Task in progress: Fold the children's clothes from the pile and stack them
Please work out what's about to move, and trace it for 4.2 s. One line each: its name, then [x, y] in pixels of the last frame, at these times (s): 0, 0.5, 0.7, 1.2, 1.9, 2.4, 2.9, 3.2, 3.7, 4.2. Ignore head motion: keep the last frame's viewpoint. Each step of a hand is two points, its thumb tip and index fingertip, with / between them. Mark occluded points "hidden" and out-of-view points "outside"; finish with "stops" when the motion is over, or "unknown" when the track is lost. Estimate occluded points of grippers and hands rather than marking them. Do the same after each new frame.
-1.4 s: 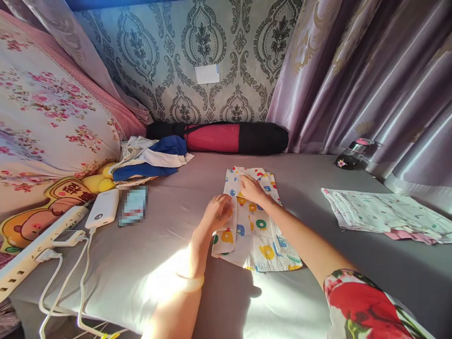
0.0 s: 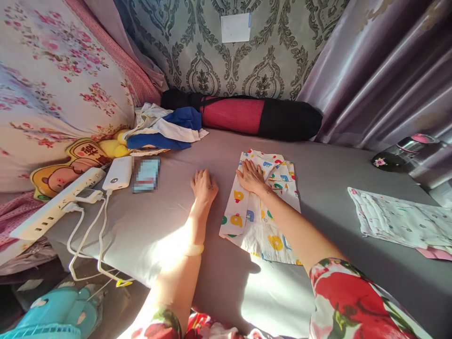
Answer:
left hand: [213, 178]/[211, 170] [213, 180]/[213, 175] [213, 180]/[213, 176] [213, 181]/[213, 175] [232, 183]/[234, 175] [230, 182]/[231, 175] stops
right hand: [238, 171]/[242, 163] [231, 187]/[235, 175] [231, 187]/[235, 175] [218, 216]/[222, 198] [272, 164]/[273, 162] [261, 163]/[260, 166] [241, 172]/[243, 166] [239, 171]/[242, 168] [235, 161]/[240, 155] [239, 159]/[243, 154]

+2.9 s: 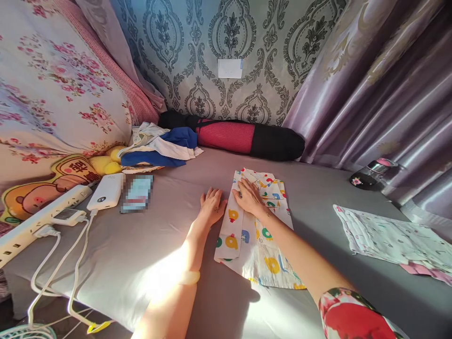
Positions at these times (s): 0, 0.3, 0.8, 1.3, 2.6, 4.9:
left hand: [224, 201]/[224, 192] [224, 201]/[224, 192] [224, 201]/[224, 192] [223, 201]/[223, 193] [238, 212]/[239, 199] unknown
right hand: [235, 190]/[237, 184] [234, 189]/[236, 186] [229, 179]/[234, 173] [233, 177]/[237, 172] unknown

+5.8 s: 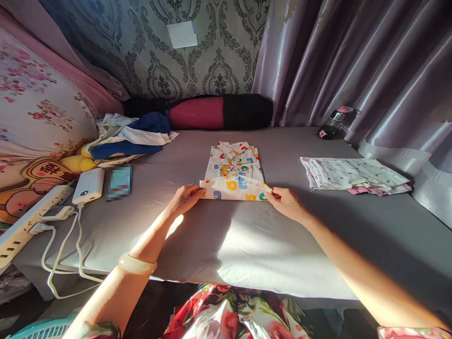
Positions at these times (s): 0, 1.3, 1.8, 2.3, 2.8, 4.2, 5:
left hand: [205, 190]/[201, 199] [230, 197]/[232, 184] [228, 195]/[232, 183] [231, 195]/[234, 183] [228, 194]/[230, 183] [230, 198]/[233, 195] [214, 191]/[227, 187]
right hand: [265, 194]/[273, 204] [230, 199]/[231, 184] [235, 196]/[233, 184] unknown

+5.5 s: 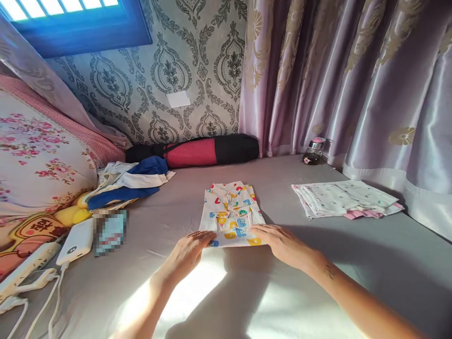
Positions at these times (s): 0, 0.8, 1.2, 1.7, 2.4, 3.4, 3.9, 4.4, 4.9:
left hand: [201, 243]/[219, 237] [204, 204]/[203, 210] [208, 196]/[208, 199] [208, 196]/[207, 198] [207, 197]/[206, 198] [227, 209]/[226, 200] [226, 200]/[226, 191] [227, 201]/[226, 192] [230, 200]/[229, 193]
right hand: [273, 239]/[248, 233] [254, 199]/[254, 203] [252, 193]/[253, 196] [253, 193]/[255, 194] [254, 193]/[256, 192] [232, 205]/[230, 196] [231, 200]/[228, 192] [231, 201]/[229, 192] [234, 199]/[235, 191]

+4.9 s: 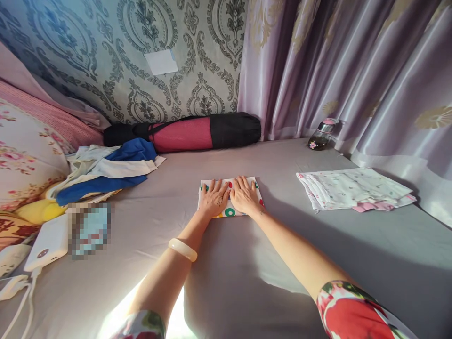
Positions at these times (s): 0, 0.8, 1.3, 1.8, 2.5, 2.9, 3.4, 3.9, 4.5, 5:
left hand: [228, 191]/[228, 183] [222, 189]/[214, 181] [217, 195]/[213, 183] [213, 194]/[207, 184] [203, 199]/[200, 191] [199, 198]/[199, 190] [196, 201]/[198, 190] [191, 201]/[195, 189] [184, 197]/[188, 189] [184, 197]/[188, 190]
right hand: [233, 189]/[234, 180] [237, 187]/[245, 178] [241, 189]/[243, 179] [242, 189]/[243, 179] [221, 195]/[226, 183] [214, 192]/[217, 182] [213, 193]/[216, 183] [202, 194]/[206, 183] [196, 194]/[198, 184] [194, 203]/[196, 191]

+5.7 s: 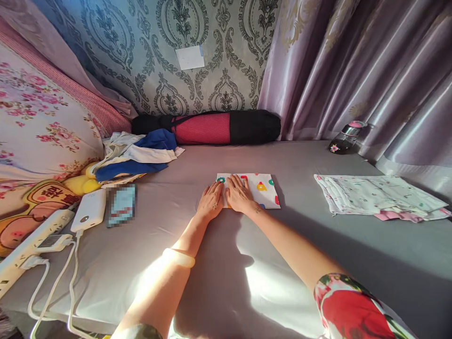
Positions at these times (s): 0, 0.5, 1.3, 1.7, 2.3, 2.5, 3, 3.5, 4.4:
white child's shirt with colorful letters: [246, 190] [246, 190] [246, 190] [246, 190] [246, 190] [246, 190] [245, 192] [246, 191] [255, 185]
left hand: [219, 194]/[224, 184] [226, 193]/[227, 183] [231, 197]/[229, 185] [231, 197]/[230, 186] [232, 195]/[230, 185] [233, 185]/[231, 177] [233, 181]/[231, 175] unknown
right hand: [228, 188]/[228, 178] [232, 185]/[232, 175] [246, 182]/[248, 174] [248, 185]/[248, 176] [258, 183]/[260, 175] [257, 184]/[260, 175] [257, 184]/[259, 175] [260, 182]/[258, 173] [272, 174]/[268, 174]

